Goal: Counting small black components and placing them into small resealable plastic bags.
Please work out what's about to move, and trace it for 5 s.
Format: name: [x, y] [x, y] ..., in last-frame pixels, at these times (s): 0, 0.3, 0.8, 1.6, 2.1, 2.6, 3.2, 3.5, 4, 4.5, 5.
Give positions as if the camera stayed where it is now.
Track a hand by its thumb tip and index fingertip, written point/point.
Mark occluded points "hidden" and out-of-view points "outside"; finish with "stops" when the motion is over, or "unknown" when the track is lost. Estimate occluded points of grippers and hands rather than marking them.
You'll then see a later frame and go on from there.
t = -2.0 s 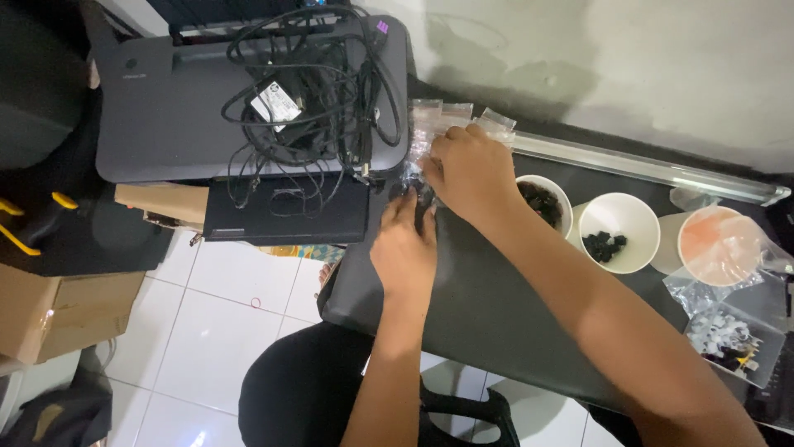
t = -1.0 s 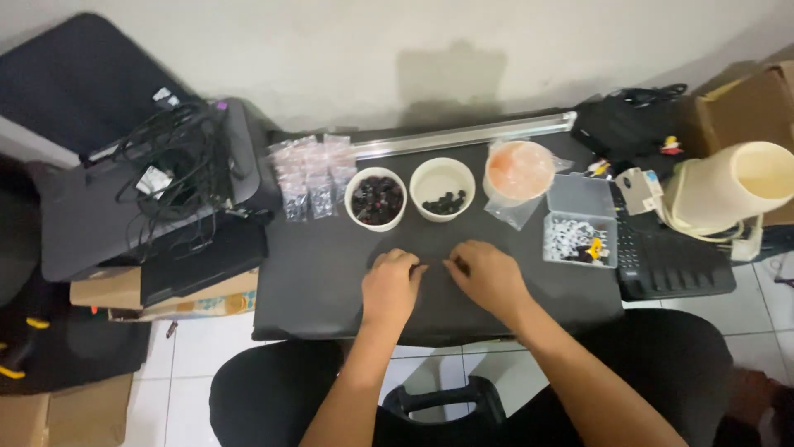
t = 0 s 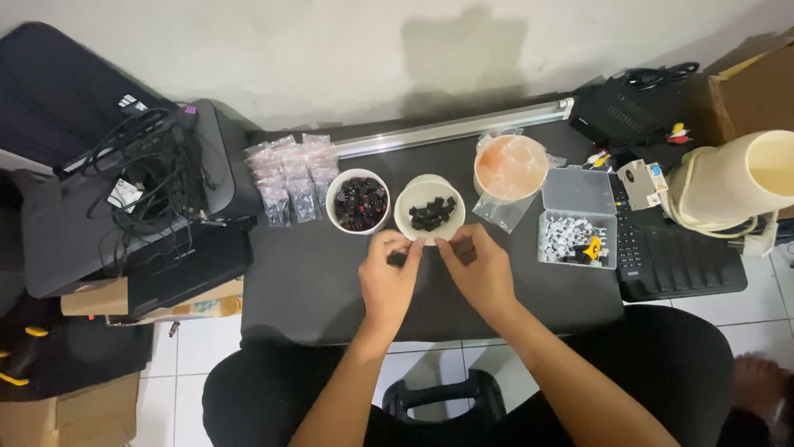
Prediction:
white paper cup: [429, 209] [433, 224] [427, 231] [423, 240] [423, 239] [424, 234] [425, 243] [425, 243] [428, 217] [429, 205] [426, 189]
pile of small black components: [432, 214] [427, 232] hidden hidden hidden hidden hidden hidden [423, 262] [423, 262] [416, 256]
left hand: [420, 241]/[406, 239] [410, 251]/[402, 249] [404, 259]/[398, 251] [398, 260]/[395, 264] [395, 263]/[394, 265] [397, 258]/[392, 260] [392, 263]/[389, 271] [387, 258]/[390, 269] [400, 250]/[393, 250] [411, 237]/[400, 233] [391, 241]/[388, 237]
right hand: [442, 247]/[453, 242] [441, 255]/[468, 236] [450, 261]/[462, 265] [463, 264]/[463, 263] [464, 263]/[463, 263] [461, 259]/[465, 257] [462, 256]/[462, 253] [462, 254]/[458, 250] [460, 246]/[461, 251] [460, 224]/[452, 238] [416, 261]/[423, 246]

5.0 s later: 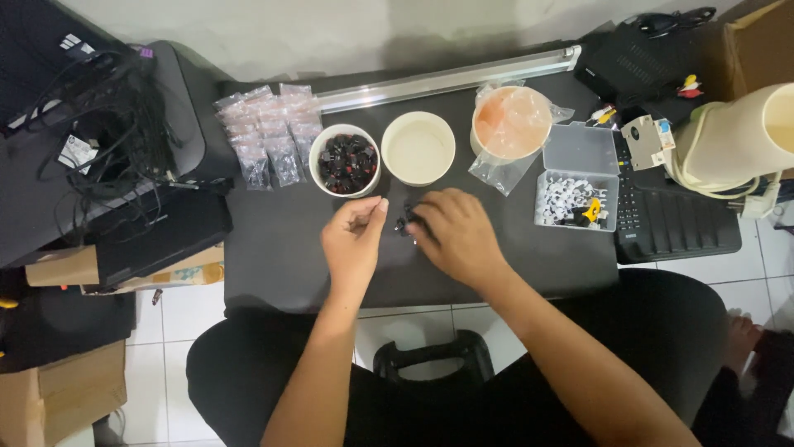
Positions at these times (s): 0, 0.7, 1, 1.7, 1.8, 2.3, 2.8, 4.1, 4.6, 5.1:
pile of small black components: [411, 220] hidden hidden [493, 213] [491, 210] [491, 207] [504, 212] stops
small black component: hidden hidden hidden hidden hidden hidden hidden [420, 229] [418, 231] [401, 226]
left hand: [383, 204]/[379, 200] [381, 228]/[375, 222] [389, 233]/[378, 220] [388, 260]/[379, 225] [389, 260]/[381, 224] [391, 259]/[381, 225] [390, 258]/[380, 223] [389, 258]/[379, 224] [394, 246]/[380, 222] [407, 243]/[401, 222]
right hand: [410, 226]/[417, 210] [415, 228]/[406, 208] [461, 213]/[457, 192] [481, 219]/[482, 201] [483, 216]/[488, 204] [487, 218]/[492, 208] [435, 234]/[430, 224] [425, 237]/[422, 230] [421, 236]/[421, 231] [434, 222]/[432, 218]

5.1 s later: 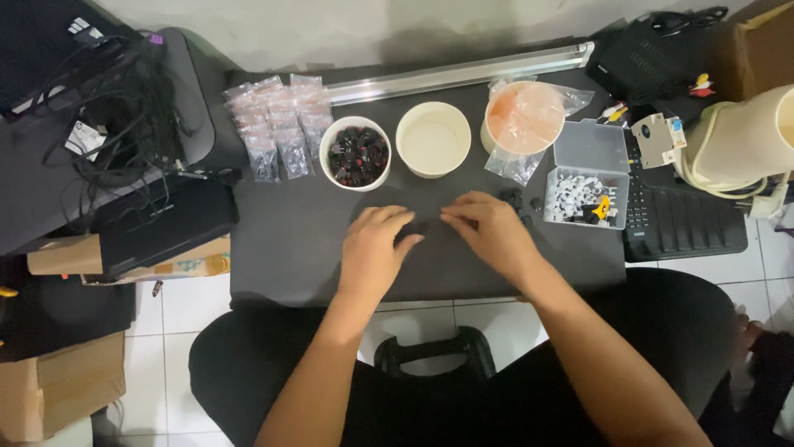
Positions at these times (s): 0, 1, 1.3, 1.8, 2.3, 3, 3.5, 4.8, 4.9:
pile of small black components: [517, 205] [507, 211] [501, 220] hidden hidden [518, 205] stops
small black component: [410, 220] [376, 209] [377, 210] [394, 206] [395, 203] [393, 213] hidden [392, 210] [388, 212]
left hand: [417, 237]/[411, 216] [378, 214]/[373, 207] [379, 215]/[373, 205] [397, 212]/[393, 202] [396, 210]/[394, 201] [394, 223]/[390, 206] [416, 248]/[416, 230] [393, 222]/[383, 205] [394, 218]/[385, 203]
right hand: [445, 216]/[442, 213] [488, 204]/[484, 202] [489, 224]/[487, 210] [487, 231]/[487, 223] [478, 227]/[477, 220] [449, 246]/[451, 226] [439, 239]/[436, 229] [442, 221]/[441, 221] [439, 222]/[437, 220]

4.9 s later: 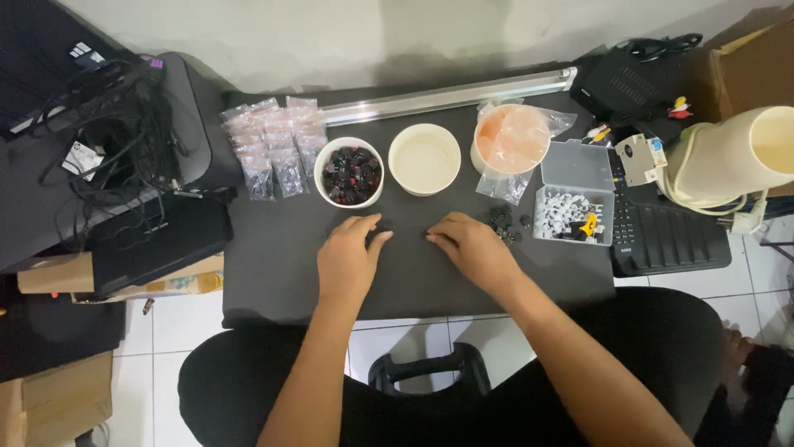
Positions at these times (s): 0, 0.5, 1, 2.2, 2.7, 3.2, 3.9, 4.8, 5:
small black component: [428, 236] [406, 222] stops
small black component: hidden hidden hidden hidden [457, 248] [442, 240] hidden [444, 239] [442, 239]
left hand: [386, 234]/[378, 219] [385, 232]/[384, 222] [386, 230]/[382, 220] [432, 263]/[430, 252] [428, 263]/[427, 250] [424, 261]/[424, 249] [415, 265]/[413, 254] [413, 265]/[411, 251] [413, 265]/[410, 248]
right hand: [430, 237]/[429, 235] [412, 226]/[411, 223] [410, 224]/[407, 219] [509, 252]/[495, 241] [455, 257]/[458, 244] [446, 245]/[440, 235] [438, 247]/[439, 233] [447, 245]/[445, 233] [444, 241]/[442, 236]

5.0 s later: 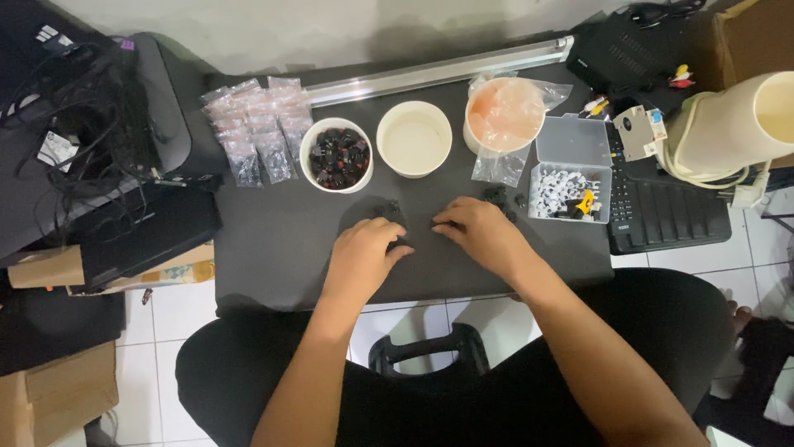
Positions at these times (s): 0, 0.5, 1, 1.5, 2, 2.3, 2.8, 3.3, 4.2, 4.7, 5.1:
small black component: [435, 223] [435, 223] [414, 205] stops
small black component: hidden hidden hidden hidden hidden hidden hidden [484, 216] [448, 217] stops
empty clear resealable bag: [499, 168] [499, 168] [499, 168] [499, 168] [499, 168] [499, 168] [499, 168] [499, 168] [499, 168] [466, 179] [465, 177]
left hand: [406, 250]/[403, 234] [406, 250]/[404, 235] [393, 250]/[392, 235] [392, 252]/[391, 236] [392, 253]/[391, 235] [399, 254]/[400, 237] [426, 276]/[427, 245] [426, 280]/[425, 244] stops
right hand: [438, 225]/[435, 220] [439, 225]/[435, 221] [421, 209]/[416, 204] [415, 209]/[412, 197] [417, 209]/[415, 200] [443, 207]/[443, 200] [500, 229]/[490, 208] [491, 223]/[487, 208] [453, 223]/[448, 213] [458, 218]/[454, 206] [448, 218]/[445, 211]

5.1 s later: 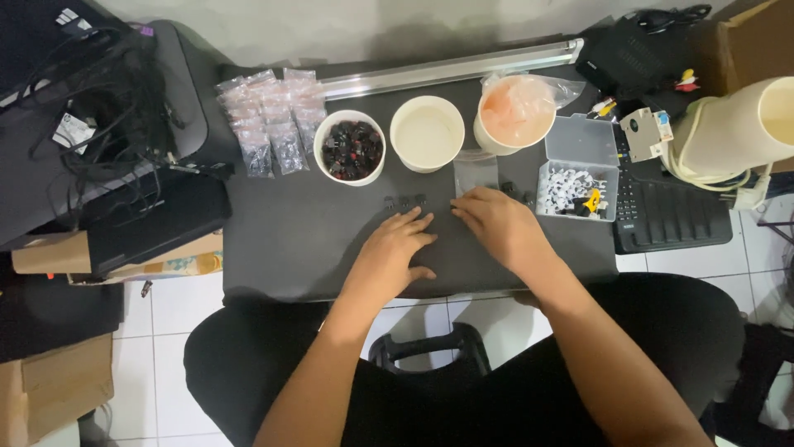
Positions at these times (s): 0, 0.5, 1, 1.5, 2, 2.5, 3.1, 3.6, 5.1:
small black component: [454, 207] [450, 212] [451, 211] [453, 213] [447, 209] [438, 194] stops
right hand: [459, 212]/[456, 205] [461, 200]/[457, 196] [456, 215]/[453, 210] [459, 218]/[456, 211] [451, 212]/[452, 208] [444, 196]/[445, 195] [446, 192]/[446, 187] [475, 192]/[480, 182] [468, 145]/[471, 145]

